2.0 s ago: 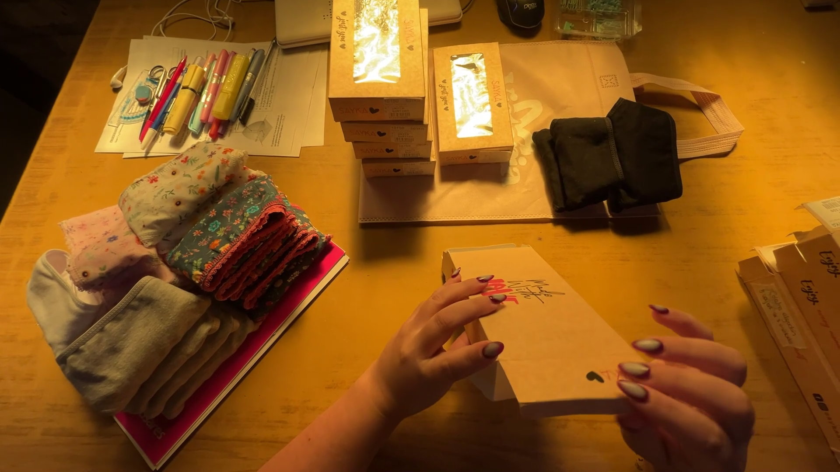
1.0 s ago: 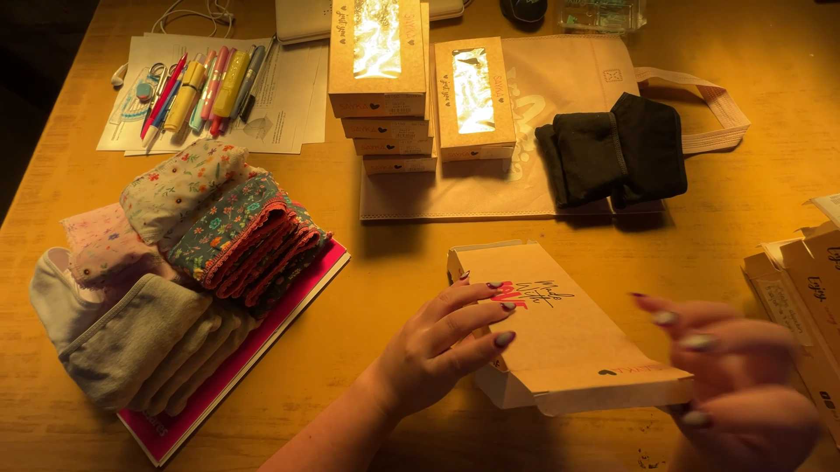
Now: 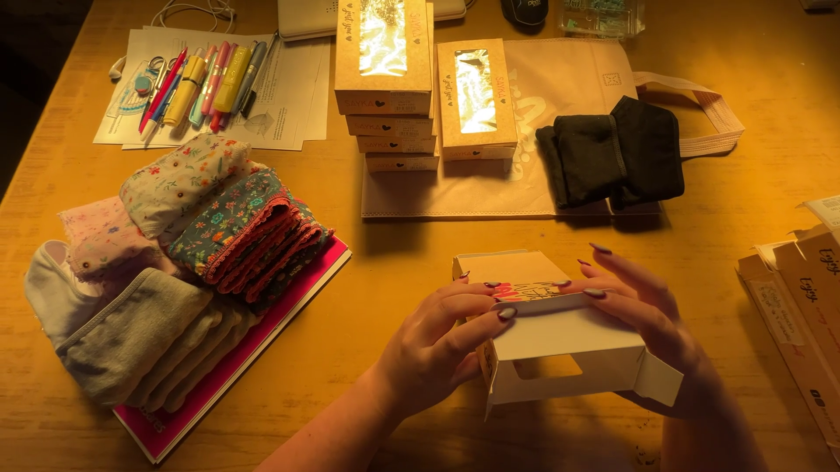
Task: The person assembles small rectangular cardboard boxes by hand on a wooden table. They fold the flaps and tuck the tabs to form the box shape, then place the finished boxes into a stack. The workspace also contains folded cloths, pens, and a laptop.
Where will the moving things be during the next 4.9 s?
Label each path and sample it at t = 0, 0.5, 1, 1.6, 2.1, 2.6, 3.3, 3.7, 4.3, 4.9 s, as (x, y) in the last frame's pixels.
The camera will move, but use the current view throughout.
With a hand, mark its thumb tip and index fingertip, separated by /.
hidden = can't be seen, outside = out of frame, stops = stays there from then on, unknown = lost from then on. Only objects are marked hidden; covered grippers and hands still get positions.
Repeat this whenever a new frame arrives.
small printed kraft cardboard box: (551, 330) (562, 329) (561, 327) (558, 329) (558, 328) (558, 329) (554, 302) (547, 301) (554, 238) (572, 238)
left hand: (487, 334)/(502, 321) (511, 364)/(501, 315) (499, 339)/(511, 364) (487, 346)/(501, 350) (503, 346)/(516, 369) (513, 376)/(496, 306) (489, 339)/(503, 329) (487, 333)/(499, 318) (470, 314)/(508, 324) (493, 354)/(521, 337)
right hand: (595, 370)/(600, 306) (663, 344)/(599, 296) (646, 400)/(658, 378) (646, 386)/(644, 381) (641, 378)/(632, 378) (626, 379)/(624, 382) (673, 395)/(664, 265) (609, 368)/(599, 285) (628, 311)/(642, 272) (589, 322)/(597, 260)

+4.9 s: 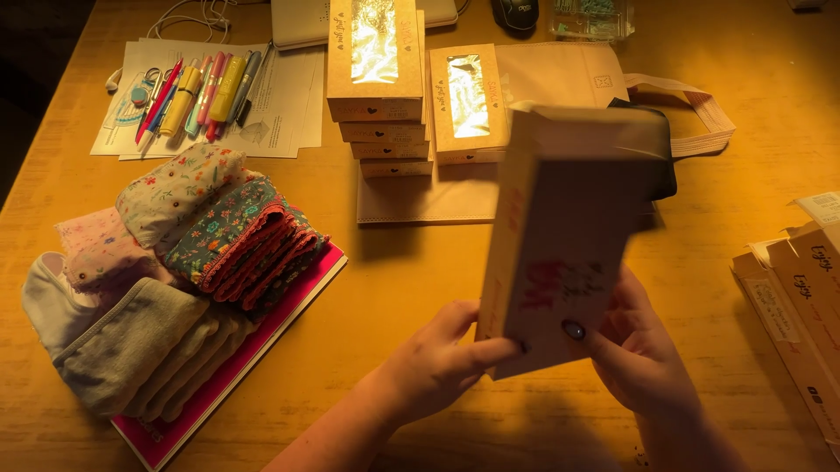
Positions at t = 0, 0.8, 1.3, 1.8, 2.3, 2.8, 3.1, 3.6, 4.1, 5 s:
small printed kraft cardboard box: (562, 243) (564, 333) (569, 345) (565, 347) (564, 356) (562, 359) (557, 353) (561, 315) (556, 299) (557, 304)
left hand: (487, 360)/(513, 343) (495, 359)/(497, 335) (494, 371)/(484, 328) (519, 399)/(498, 334) (490, 400)/(466, 306) (490, 391)/(498, 357) (506, 392)/(518, 395) (485, 360)/(472, 343) (493, 344)/(470, 309) (484, 345)/(488, 324)
right hand: (580, 327)/(587, 264) (597, 385)/(625, 367) (617, 420)/(628, 302) (598, 404)/(594, 321) (589, 411)/(595, 337) (587, 411)/(654, 346) (584, 403)/(631, 367) (599, 371)/(670, 323) (588, 344)/(693, 286) (585, 347)/(638, 296)

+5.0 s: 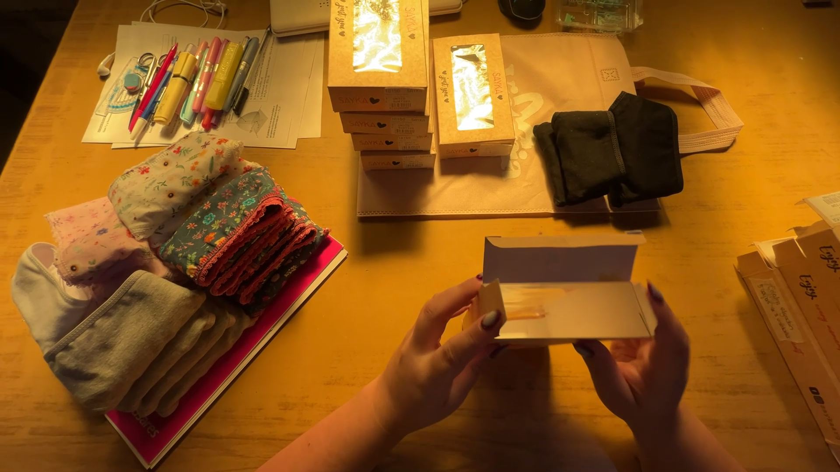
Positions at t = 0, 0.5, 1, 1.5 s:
small printed kraft cardboard box: (562, 299) (566, 326) (566, 337) (549, 337)
left hand: (487, 340)/(493, 318) (485, 347)/(503, 344) (485, 348)/(507, 352) (499, 360)/(516, 356)
right hand: (588, 342)/(645, 291) (632, 374)/(633, 338) (655, 364)/(647, 348) (626, 366)/(614, 352)

